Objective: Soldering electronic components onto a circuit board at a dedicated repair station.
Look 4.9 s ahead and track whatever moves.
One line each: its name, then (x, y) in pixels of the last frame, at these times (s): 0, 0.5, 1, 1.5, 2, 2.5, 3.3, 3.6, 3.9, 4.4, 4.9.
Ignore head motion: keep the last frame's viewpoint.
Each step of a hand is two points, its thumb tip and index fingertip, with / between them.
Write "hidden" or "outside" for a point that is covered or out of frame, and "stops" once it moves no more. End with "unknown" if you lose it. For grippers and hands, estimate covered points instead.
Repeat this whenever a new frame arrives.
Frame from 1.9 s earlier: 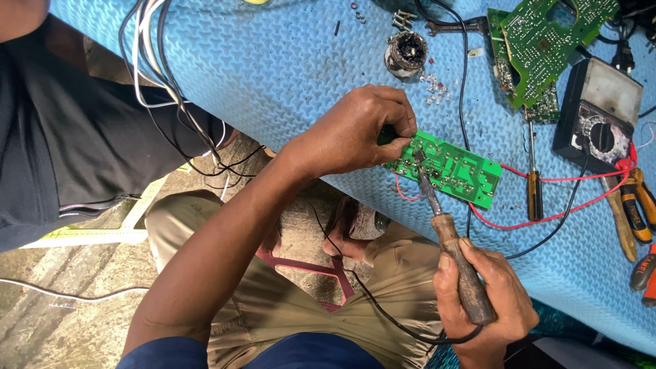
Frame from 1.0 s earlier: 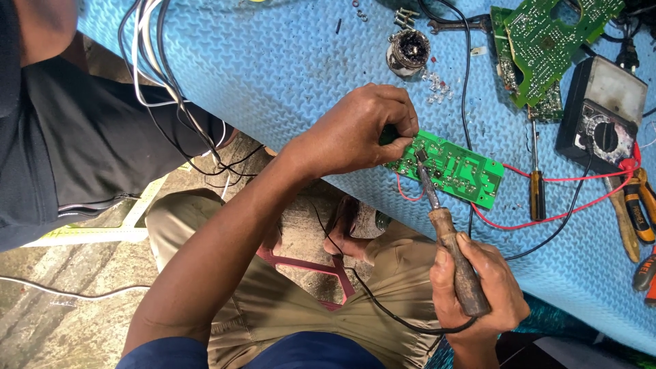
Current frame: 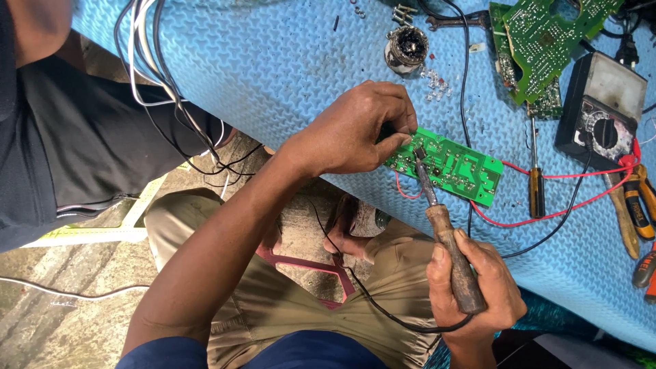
wooden-handled soldering iron: (445, 236) (445, 235) (446, 236) (444, 237) (445, 237) (444, 238) (444, 240) (445, 241) (447, 242) (455, 245) (440, 238)
left hand: (402, 136)/(403, 137) (408, 139)/(402, 138) (396, 142)/(387, 143) (395, 144)/(390, 144) (403, 143)/(394, 145) (399, 140)/(398, 145) (399, 136)/(403, 144) (393, 137)/(400, 145) stops
right hand: (443, 251)/(463, 239) (445, 251)/(463, 239) (445, 251)/(464, 238) (443, 251)/(462, 240) (444, 252)/(463, 239) (443, 253)/(463, 240) (443, 255)/(463, 244) (444, 256)/(464, 244) (448, 259)/(467, 246) (453, 261)/(471, 245) (438, 253)/(457, 242)

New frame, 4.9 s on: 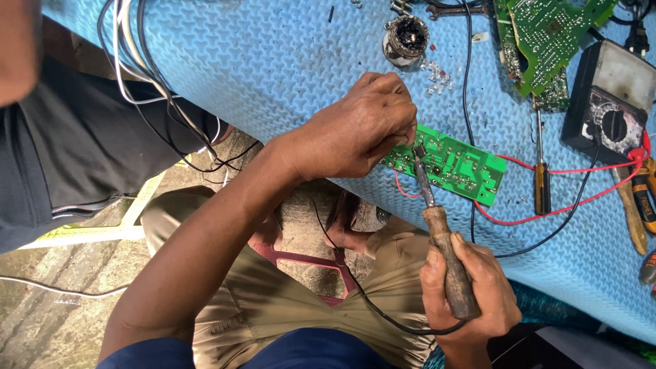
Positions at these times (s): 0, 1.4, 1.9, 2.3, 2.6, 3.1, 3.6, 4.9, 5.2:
wooden-handled soldering iron: (441, 239) (444, 239) (444, 240) (446, 239) (442, 238) (444, 241) (446, 245) (507, 35) (494, 46)
left hand: (397, 133)/(396, 142) (389, 137)/(402, 141) (379, 138)/(402, 141) (377, 139)/(401, 142) (375, 140)/(400, 141) (376, 140)/(401, 141) (373, 141)/(399, 143) (379, 133)/(401, 145) (380, 131)/(399, 144)
right hand: (438, 254)/(458, 243) (442, 256)/(464, 242) (443, 254)/(462, 240) (442, 255)/(461, 240) (441, 254)/(460, 240) (441, 256)/(462, 242) (444, 262)/(467, 247) (507, 10)/(506, 21) (499, 36)/(500, 33)

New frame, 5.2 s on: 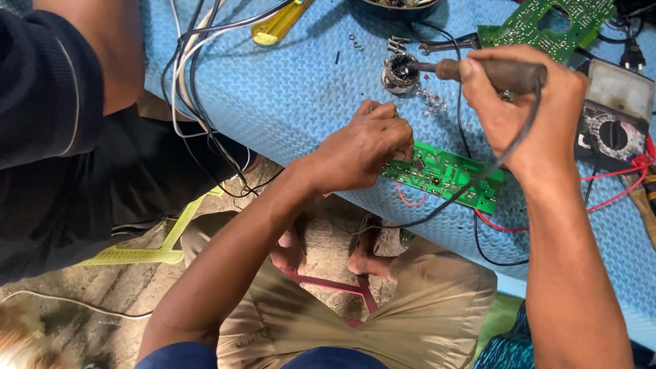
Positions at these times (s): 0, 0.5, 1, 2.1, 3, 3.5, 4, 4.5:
wooden-handled soldering iron: (469, 71) (481, 253) (451, 246) (446, 238) stops
left hand: (382, 147)/(397, 157) (372, 153)/(399, 158) (373, 152)/(398, 158) (390, 151)/(402, 155) (398, 146)/(405, 156) (405, 151)/(407, 158) (390, 143)/(402, 155) (377, 148)/(402, 154)
right hand: (471, 62)/(474, 60) (465, 257)/(493, 248) (443, 258)/(466, 246) (438, 247)/(459, 238) (440, 248)/(461, 238) (439, 249)/(459, 238) (442, 248)/(462, 238) (437, 250)/(458, 240)

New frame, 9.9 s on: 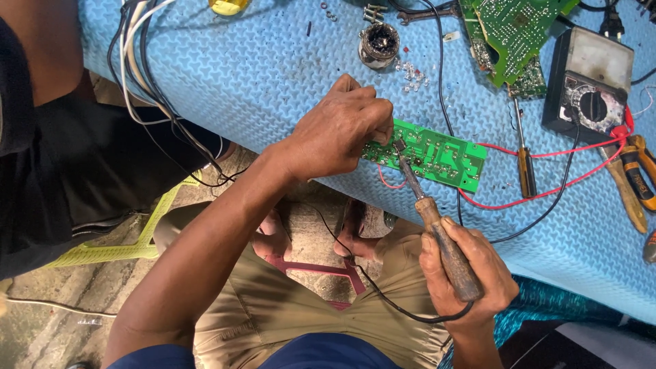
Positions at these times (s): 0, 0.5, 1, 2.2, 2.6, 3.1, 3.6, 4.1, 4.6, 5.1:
wooden-handled soldering iron: (438, 228) (463, 229) (440, 226) stops
right hand: (429, 240)/(450, 227) (455, 248)/(477, 230) (435, 245)/(455, 225) (433, 244)/(454, 226) (434, 246)/(456, 228) (434, 248)/(457, 229) (437, 248)/(459, 231) (435, 252)/(457, 228) (436, 247)/(457, 229) (437, 246)/(459, 230)

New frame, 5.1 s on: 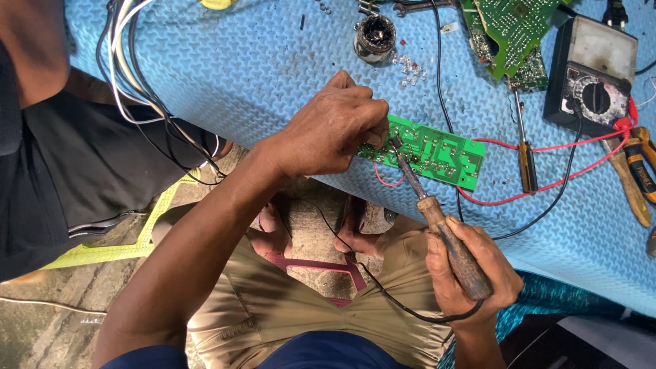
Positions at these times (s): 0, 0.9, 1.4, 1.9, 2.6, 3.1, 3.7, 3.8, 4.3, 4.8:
left hand: (348, 136)/(374, 139) (352, 132)/(373, 139) (349, 133)/(372, 138) (346, 136)/(374, 140) (344, 140)/(374, 142) (342, 139)/(375, 142) (344, 134)/(375, 140) (343, 133)/(373, 139) (362, 130)/(370, 136) (368, 128)/(375, 135)
right hand: (436, 244)/(459, 227) (440, 249)/(460, 228) (437, 247)/(458, 226) (436, 241)/(457, 225) (437, 245)/(456, 226) (439, 247)/(459, 227) stops

